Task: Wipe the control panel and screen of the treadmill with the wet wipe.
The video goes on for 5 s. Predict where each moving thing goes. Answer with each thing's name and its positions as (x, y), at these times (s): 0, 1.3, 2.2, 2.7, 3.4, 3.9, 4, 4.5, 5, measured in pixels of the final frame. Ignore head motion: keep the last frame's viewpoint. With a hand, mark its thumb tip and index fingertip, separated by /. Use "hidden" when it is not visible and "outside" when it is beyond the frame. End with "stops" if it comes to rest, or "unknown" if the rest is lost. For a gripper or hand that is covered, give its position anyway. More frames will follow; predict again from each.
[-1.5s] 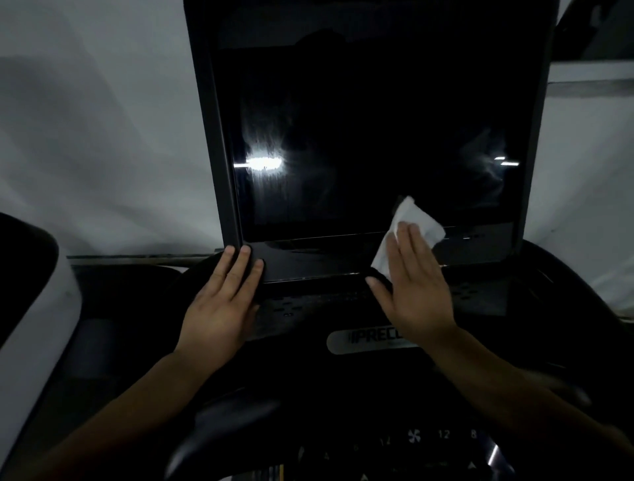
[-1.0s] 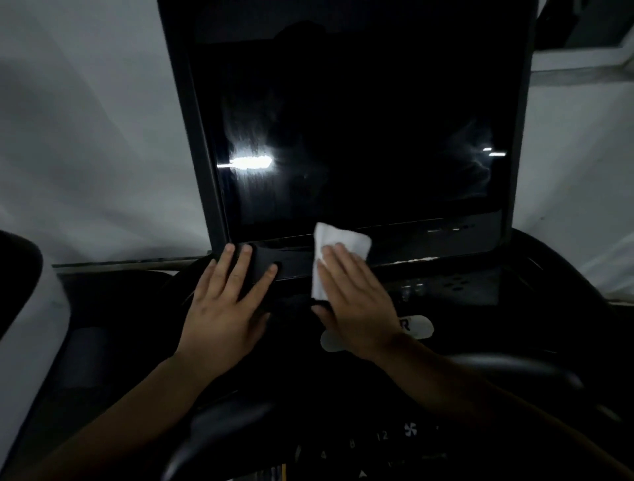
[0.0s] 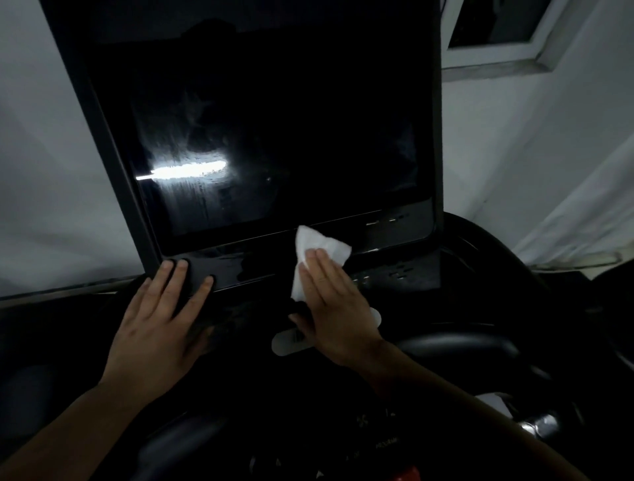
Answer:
white wet wipe: (318, 258) (270, 249) (361, 257) (403, 251) (185, 266) (340, 249) (351, 247) (225, 275) (413, 241)
left hand: (208, 328)/(203, 279) (198, 317)/(182, 275) (200, 316)/(185, 273) (194, 323)/(180, 273) (160, 322)/(144, 274) (173, 313)/(164, 267) (175, 313)/(167, 266) (180, 314)/(167, 265) (191, 300)/(177, 256)
right hand: (294, 306)/(309, 260) (243, 298)/(260, 249) (326, 291)/(357, 256) (405, 268)/(405, 242) (175, 316)/(173, 266) (324, 290)/(331, 247) (330, 288)/(340, 243) (228, 314)/(216, 276) (375, 274)/(407, 237)

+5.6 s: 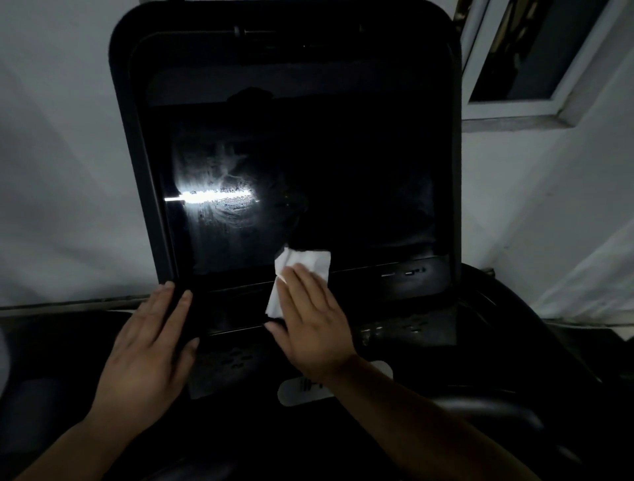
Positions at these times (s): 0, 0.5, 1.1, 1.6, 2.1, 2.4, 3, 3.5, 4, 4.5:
white wet wipe: (299, 278) (397, 272) (211, 289) (229, 344) (276, 345) (388, 333) (315, 347) (441, 331) (349, 341) (273, 362)
left hand: (196, 338)/(184, 295) (198, 336)/(189, 291) (184, 351)/(175, 303) (195, 349)/(188, 302) (198, 345)/(190, 300) (200, 345)/(190, 301) (210, 346)/(196, 302) (205, 347)/(192, 301) (202, 355)/(192, 311) (192, 363)/(182, 315)
right hand: (270, 315)/(286, 276) (375, 290)/(393, 261) (191, 341)/(197, 292) (225, 397)/(225, 362) (278, 404)/(278, 361) (377, 376)/(379, 346) (289, 399)/(308, 363) (403, 358)/(427, 332) (316, 381)/(320, 375) (235, 423)/(271, 398)

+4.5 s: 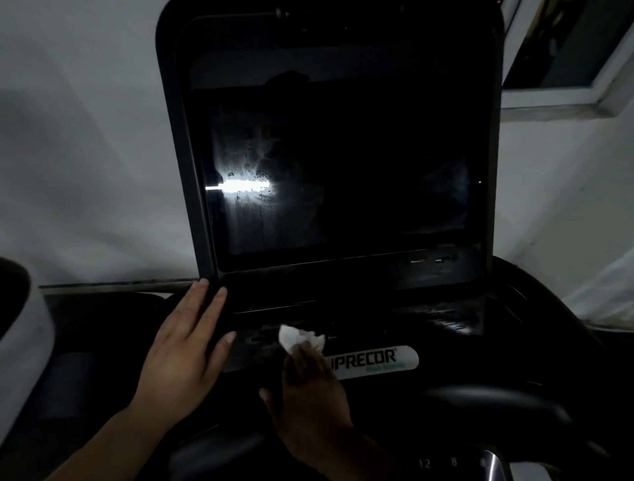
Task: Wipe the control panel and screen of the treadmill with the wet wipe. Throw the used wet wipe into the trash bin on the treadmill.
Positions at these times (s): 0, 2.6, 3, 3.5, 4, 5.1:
white wet wipe: (301, 341) (276, 376) (362, 329) outside hidden hidden
left hand: (230, 336)/(220, 291) (248, 286)/(240, 240) (305, 313)/(306, 246) outside unknown
right hand: (267, 395)/(298, 375) (280, 370)/(279, 357) (370, 332)/(372, 303) outside unknown

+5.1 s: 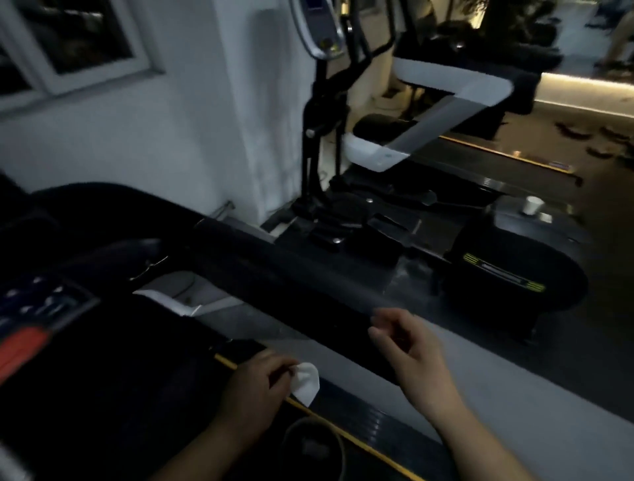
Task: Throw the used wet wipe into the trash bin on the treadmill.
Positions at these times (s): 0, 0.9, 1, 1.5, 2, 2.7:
white wet wipe: (303, 381) (319, 454) (337, 467) (340, 476) (327, 467) (324, 469)
left hand: (289, 371)/(300, 363) (305, 458)/(306, 437) (323, 471)/(322, 449) (325, 477)/(324, 457) (316, 469)/(315, 454) (327, 471)/(305, 459)
right hand: (371, 330)/(372, 315) (355, 417)/(332, 366) (365, 441)/(337, 385) (363, 456)/(340, 404) (347, 459)/(332, 423) (346, 464)/(338, 439)

